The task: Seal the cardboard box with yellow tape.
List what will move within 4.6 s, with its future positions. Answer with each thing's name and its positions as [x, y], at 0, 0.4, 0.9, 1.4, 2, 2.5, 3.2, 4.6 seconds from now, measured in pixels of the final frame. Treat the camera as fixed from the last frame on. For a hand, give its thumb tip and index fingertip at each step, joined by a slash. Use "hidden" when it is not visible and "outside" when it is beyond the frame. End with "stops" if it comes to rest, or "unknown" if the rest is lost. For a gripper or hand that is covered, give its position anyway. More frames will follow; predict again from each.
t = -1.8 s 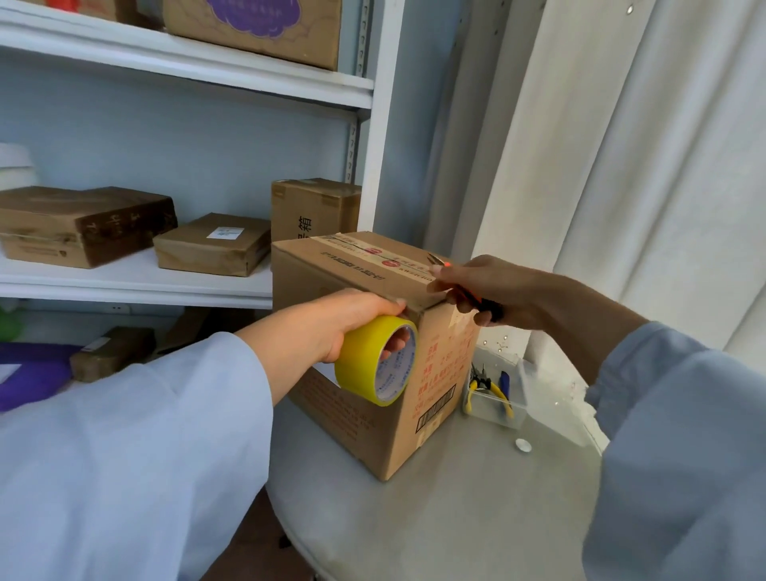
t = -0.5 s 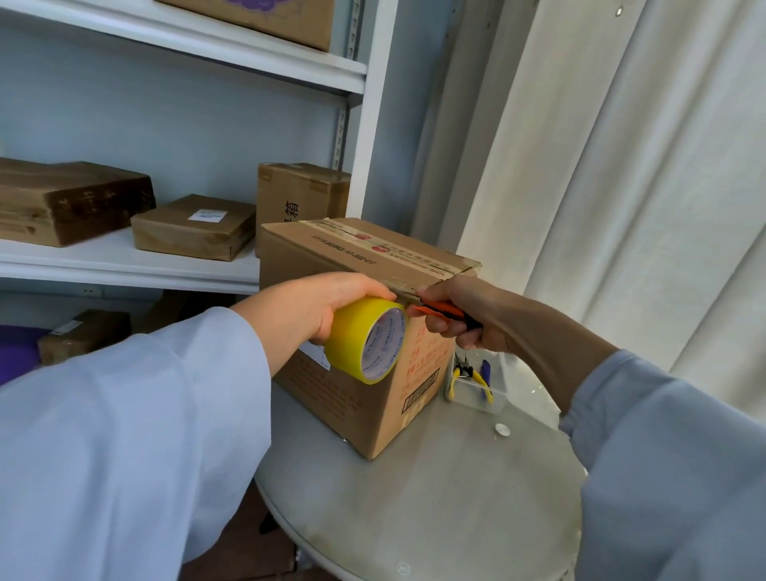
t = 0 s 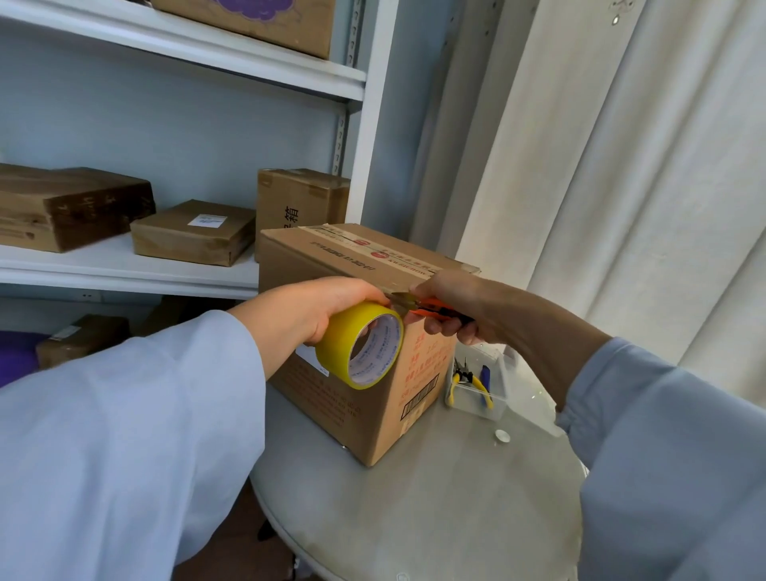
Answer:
cardboard box with red print: [365, 338] [363, 338] [347, 334] [343, 337] [373, 336] [364, 344] [369, 347] [381, 342]
roll of yellow tape: [360, 345] [360, 346] [348, 353] [295, 328] [325, 307] [280, 349] [331, 370] [400, 371]
orange and black snips: [433, 310] [448, 270] [426, 281] [438, 279] [412, 247] [418, 260] [420, 294] [440, 278]
left hand: [391, 304]/[384, 319] [388, 298]/[393, 313] [382, 308]/[389, 324] [337, 286]/[343, 295] [376, 267]/[374, 270] [322, 297]/[330, 315] [379, 325]/[393, 337] [438, 346]/[428, 326]
right hand: [413, 289]/[411, 323] [413, 272]/[432, 289] [397, 294]/[409, 292] [420, 291]/[423, 294] [395, 244]/[389, 256] [403, 259]/[388, 271] [386, 302]/[395, 289] [412, 302]/[432, 290]

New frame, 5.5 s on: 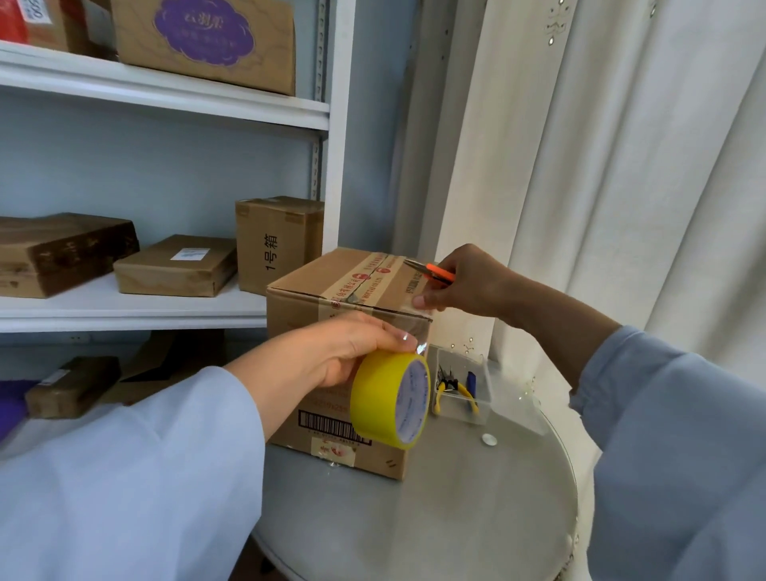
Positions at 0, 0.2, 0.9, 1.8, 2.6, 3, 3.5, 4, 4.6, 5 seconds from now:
roll of yellow tape: [390, 399] [399, 378] [394, 377] [392, 378] [380, 373] [381, 378] [373, 381] [333, 403] [292, 368] [291, 358]
orange and black snips: [434, 272] [436, 265] [422, 277] [423, 286] [471, 337] [460, 340] [457, 328] [423, 294] [416, 289] [330, 268]
left hand: [415, 351]/[414, 346] [424, 322]/[408, 321] [417, 326]/[404, 326] [414, 327]/[401, 322] [407, 320]/[403, 325] [405, 326]/[400, 332] [402, 329]/[401, 339] [373, 347]/[370, 365] [335, 317]/[328, 339] [317, 311]/[322, 315]
right hand: [413, 300]/[418, 295] [416, 290]/[422, 290] [407, 302]/[416, 303] [396, 295]/[410, 305] [447, 314]/[432, 356] [436, 323]/[425, 364] [435, 310]/[432, 344] [392, 315]/[410, 321] [396, 316]/[406, 308] [295, 297]/[324, 303]

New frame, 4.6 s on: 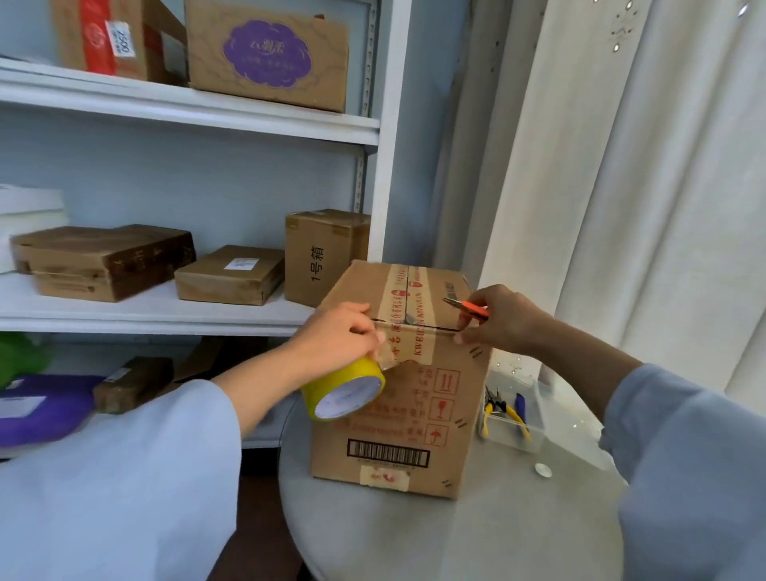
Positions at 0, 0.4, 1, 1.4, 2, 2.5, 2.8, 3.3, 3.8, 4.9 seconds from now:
cardboard box with red print: [397, 377] [396, 380] [396, 380] [396, 380] [396, 380] [413, 389] [423, 397] stops
roll of yellow tape: [342, 387] [345, 378] [333, 432] [263, 375] [272, 347] [389, 396] [404, 423] [404, 405] [408, 407] [409, 413]
orange and black snips: [469, 309] [385, 287] [355, 322] [343, 267] [360, 271] [469, 286] [462, 290] [477, 293] [470, 307] [478, 314]
left hand: [386, 336]/[379, 359] [371, 331]/[376, 335] [348, 385]/[351, 379] [305, 332]/[309, 327] [315, 319]/[313, 329] [427, 345]/[428, 362] [450, 371]/[445, 376] [451, 358]/[442, 373] [453, 355]/[444, 374] [455, 363]/[446, 379]
right hand: [447, 336]/[458, 329] [349, 315]/[377, 322] [334, 358]/[342, 355] [310, 296]/[327, 303] [324, 295]/[338, 303] [434, 326]/[450, 326] [439, 331]/[451, 326] [450, 327]/[469, 328] [447, 336]/[460, 331] [446, 333]/[465, 346]

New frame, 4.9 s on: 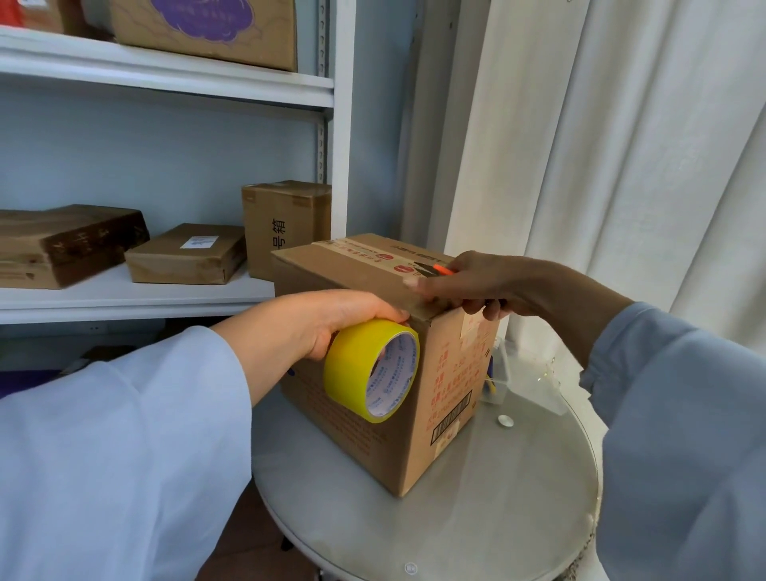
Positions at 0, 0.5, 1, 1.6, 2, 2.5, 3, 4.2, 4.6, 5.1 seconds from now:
cardboard box with red print: [387, 356] [387, 356] [387, 356] [387, 356] [385, 356] [338, 355] [333, 346] [330, 327] stops
roll of yellow tape: [372, 370] [374, 367] [373, 367] [373, 369] [368, 371] [328, 384] [357, 373] [378, 350] [393, 355] [415, 373]
orange and black snips: [437, 271] [485, 332] [457, 333] [461, 324] [443, 297] [436, 288] [423, 281] [425, 251] [429, 288] [428, 293]
left hand: [415, 319]/[407, 336] [414, 318]/[404, 337] [411, 320]/[404, 340] [412, 319]/[404, 340] [410, 316]/[406, 333] [365, 331]/[366, 346] [377, 319]/[385, 335] [388, 303]/[397, 312] [395, 302]/[402, 302] [410, 333]/[411, 331]
right hand: [405, 290]/[426, 304] [452, 313]/[441, 350] [431, 312]/[422, 352] [420, 309]/[433, 342] [413, 297]/[439, 320] [410, 304]/[430, 316] [394, 295]/[418, 282] [411, 264]/[413, 266] [395, 302]/[407, 315] [404, 315]/[409, 318]

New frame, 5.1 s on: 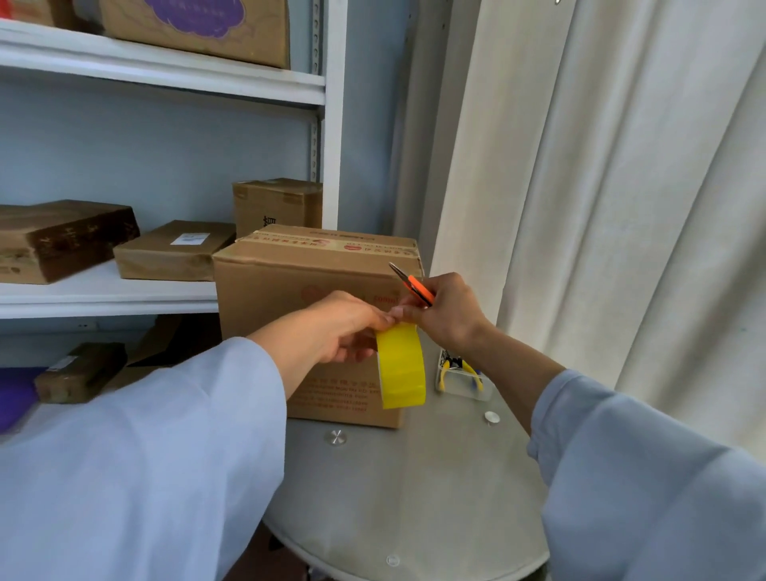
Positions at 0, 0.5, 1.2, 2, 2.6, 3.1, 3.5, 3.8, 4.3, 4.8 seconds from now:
roll of yellow tape: [401, 365] [425, 387] [463, 405] [457, 393] [458, 410] [459, 399] [456, 384] [457, 393] [477, 380] [458, 403]
orange and black snips: [414, 286] [450, 316] [497, 341] [495, 334] [491, 367] [503, 371] [494, 364] [479, 389] stops
clear plastic tool box with lid: [463, 375] [463, 375] [463, 375] [475, 356] [467, 394] [471, 403] stops
left hand: [396, 326]/[397, 324] [422, 351]/[418, 342] [450, 344]/[442, 353] [462, 355]/[456, 358] [454, 361]/[449, 364] [450, 353]/[451, 352] [461, 344]/[464, 347] [460, 354]/[466, 356] [453, 357]/[456, 342] [432, 385]/[445, 367]
right hand: [390, 308]/[396, 311] [420, 333]/[434, 340] [457, 349]/[473, 366] [477, 345]/[475, 359] [476, 386]/[473, 396] [490, 376]/[488, 379] [470, 370]/[487, 373] [486, 370]/[479, 368] [467, 348]/[466, 348] [455, 389]/[444, 390]

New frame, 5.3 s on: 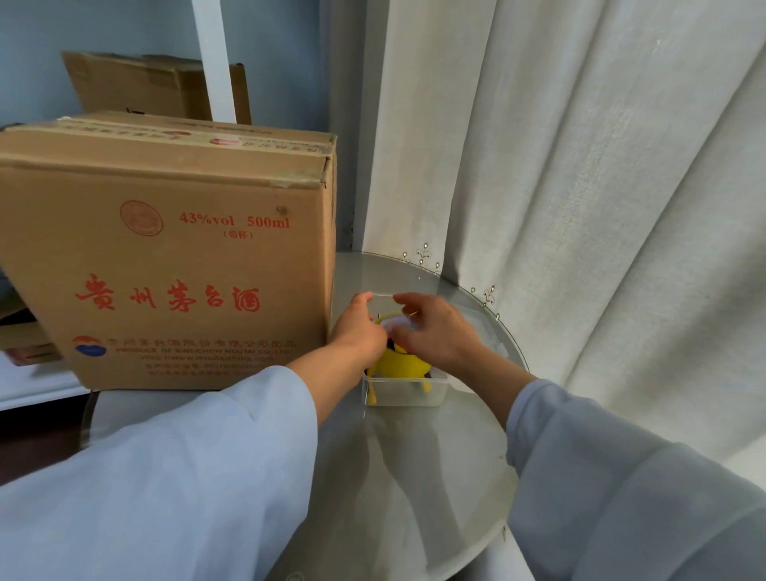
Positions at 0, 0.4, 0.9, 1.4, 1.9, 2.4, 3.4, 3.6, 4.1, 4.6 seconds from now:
cardboard box with red print: [174, 254] [174, 254] [174, 254] [174, 254] [174, 254] [174, 254] [213, 263] [234, 257] [257, 249] [240, 260]
roll of yellow tape: [400, 353] [412, 306] [412, 306] [412, 306] [412, 306] [412, 306] [412, 306] [412, 306] [412, 306] hidden
clear plastic tool box with lid: [406, 362] [409, 357] [410, 355] [405, 349] [417, 308] [418, 297] [405, 313] [405, 313] [405, 313] hidden
left hand: [373, 328]/[370, 290] [372, 329]/[373, 300] [359, 325]/[358, 304] [367, 343]/[364, 312] [397, 306]/[387, 285] [391, 296]/[392, 283] [140, 182]/[152, 123] [175, 175]/[190, 128] [16, 185]/[0, 139] [3, 183]/outside
right hand: [386, 326]/[393, 292] [468, 365]/[492, 364] [494, 251]/[453, 277] [393, 374]/[390, 332] [406, 332]/[402, 296] [413, 306]/[402, 273] [281, 206]/[319, 148] [327, 192]/[342, 152] [344, 180]/[391, 148] [125, 197]/[183, 145]

